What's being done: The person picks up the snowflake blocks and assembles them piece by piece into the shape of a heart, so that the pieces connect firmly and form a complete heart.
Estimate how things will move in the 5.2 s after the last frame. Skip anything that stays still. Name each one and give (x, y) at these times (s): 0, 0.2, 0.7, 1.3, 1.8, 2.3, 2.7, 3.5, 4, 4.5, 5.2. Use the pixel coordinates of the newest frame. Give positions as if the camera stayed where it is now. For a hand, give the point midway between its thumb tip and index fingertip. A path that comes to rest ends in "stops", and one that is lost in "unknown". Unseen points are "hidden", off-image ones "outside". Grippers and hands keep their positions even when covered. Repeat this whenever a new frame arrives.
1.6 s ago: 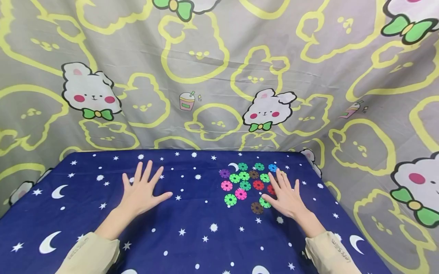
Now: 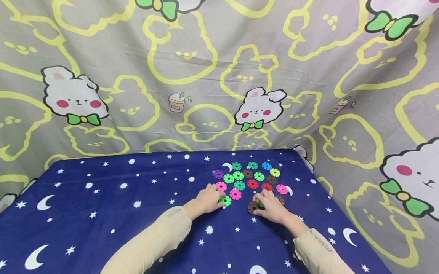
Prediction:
light green snowflake block: (226, 201) (224, 203) (225, 204) (230, 201) (233, 198) (234, 197) (234, 198) (235, 198) (231, 195) (233, 192) (225, 189)
brown snowflake block: (252, 207) (254, 208) (252, 210) (248, 203) (248, 199) (248, 198) (248, 198) (246, 198) (238, 194) (241, 192) (230, 196)
left hand: (224, 203) (223, 205) (224, 206) (233, 199) (236, 195) (236, 194) (237, 196) (238, 195) (234, 192) (234, 192) (227, 185)
right hand: (254, 210) (257, 210) (256, 210) (249, 202) (251, 200) (250, 200) (250, 200) (247, 201) (241, 198) (244, 197) (245, 191)

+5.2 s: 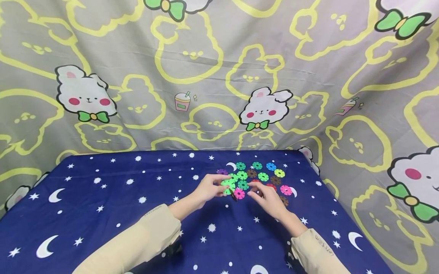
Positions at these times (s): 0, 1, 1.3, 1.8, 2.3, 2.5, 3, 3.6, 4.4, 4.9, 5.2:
light green snowflake block: (228, 187) (224, 191) (223, 190) (222, 190) (226, 193) (226, 194) (225, 193) (219, 185) (222, 197) (219, 200) (214, 198)
brown snowflake block: (233, 195) (229, 200) (227, 199) (226, 200) (227, 202) (229, 203) (227, 202) (229, 197) (231, 190) (223, 191) (218, 188)
pink snowflake block: (239, 193) (241, 195) (242, 197) (240, 188) (237, 189) (237, 189) (233, 190) (224, 176) (218, 184) hidden hidden
left hand: (230, 184) (227, 189) (225, 188) (225, 189) (228, 191) (228, 191) (228, 191) (220, 185) (222, 183) (228, 194) (224, 191)
right hand: (248, 191) (240, 198) (241, 197) (241, 188) (238, 191) (238, 191) (234, 192) (235, 189) (235, 192) (231, 193) (242, 190)

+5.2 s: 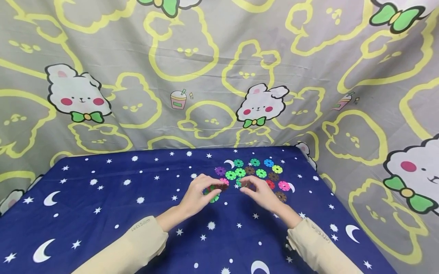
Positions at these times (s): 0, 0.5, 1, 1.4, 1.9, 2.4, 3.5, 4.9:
brown snowflake block: (217, 186) (216, 184) (216, 183) (217, 185) (219, 184) (218, 183) (220, 187) (208, 192)
light green snowflake block: (263, 197) (262, 198) (262, 200) (252, 188) (235, 180) (232, 181) (231, 179) (213, 182)
left hand: (223, 189) (219, 187) (219, 186) (221, 187) (224, 187) (222, 185) (218, 173) (214, 178)
right hand: (241, 187) (262, 199) (261, 203) (251, 187) (238, 178) (232, 180) (234, 179) (241, 184)

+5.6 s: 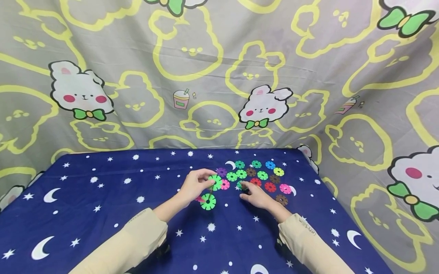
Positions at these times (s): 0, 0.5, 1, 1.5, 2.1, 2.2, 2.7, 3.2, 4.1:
light green snowflake block: (208, 202) (207, 202) (208, 202) (211, 203) (217, 206) (218, 206) (218, 207) (215, 207) (216, 201)
brown snowflake block: (210, 193) (209, 193) (210, 192) (213, 193) (217, 195) (219, 195) (219, 197) (217, 197) (216, 190)
teal green snowflake block: (240, 186) (242, 196) (238, 186) (231, 185) (230, 185) (231, 185) (230, 184) (227, 182) (229, 179)
right hand: (241, 190) (241, 197) (237, 188) (233, 185) (230, 186) (231, 186) (232, 188) (229, 188) (232, 181)

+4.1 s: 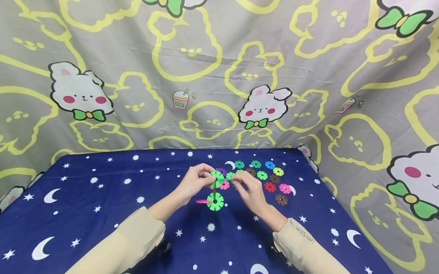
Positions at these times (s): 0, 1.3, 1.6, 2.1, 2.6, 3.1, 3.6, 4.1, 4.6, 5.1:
brown snowflake block: (215, 190) (207, 197) (208, 198) (208, 195) (211, 196) (213, 191) (218, 191) (217, 193) (212, 200) (209, 199)
pink snowflake block: (203, 201) (197, 207) (198, 207) (199, 205) (202, 204) (203, 200) (210, 201) (211, 205) (207, 213) (204, 212)
light green snowflake block: (217, 179) (207, 183) (208, 184) (207, 181) (210, 181) (213, 175) (213, 175) (215, 183) (211, 191) (209, 190)
teal green snowflake block: (228, 179) (216, 184) (217, 184) (216, 180) (219, 181) (222, 176) (222, 174) (224, 180) (217, 186) (215, 184)
red snowflake block: hidden (252, 185) (253, 188) (240, 176) (231, 179) (233, 174) (233, 171) (233, 175) (226, 180) (223, 178)
left hand: (215, 177) (220, 187) (221, 188) (220, 183) (223, 183) (228, 178) (228, 175) (225, 168) (226, 175) (224, 174)
right hand: (231, 181) (254, 187) (255, 190) (240, 175) (232, 178) (233, 174) (236, 167) (236, 174) (230, 179) (239, 176)

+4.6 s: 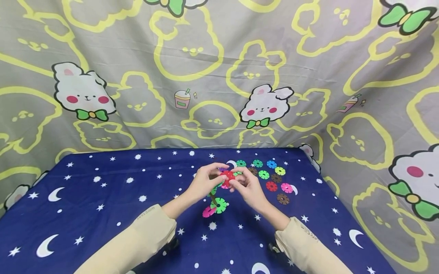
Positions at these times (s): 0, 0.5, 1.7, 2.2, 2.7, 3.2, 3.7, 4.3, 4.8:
brown snowflake block: (213, 199) (211, 198) (207, 198) (208, 199) (210, 200) (212, 199) (213, 197) (206, 192) (207, 192)
light green snowflake block: (213, 190) (210, 189) (207, 189) (207, 190) (210, 190) (210, 190) (210, 188) (204, 184) (204, 184)
red snowflake block: (228, 179) (224, 177) (221, 176) (222, 177) (224, 177) (225, 177) (226, 173) (217, 170) (217, 169)
brown snowflake block: (283, 199) (283, 199) (283, 203) (258, 188) (239, 178) (237, 178) (233, 174) (228, 170) (228, 172)
left hand: (228, 174) (226, 173) (222, 173) (223, 174) (224, 173) (225, 172) (225, 169) (216, 165) (217, 166)
right hand: (231, 178) (240, 175) (287, 203) (262, 187) (243, 180) (237, 181) (235, 176) (228, 172) (229, 172)

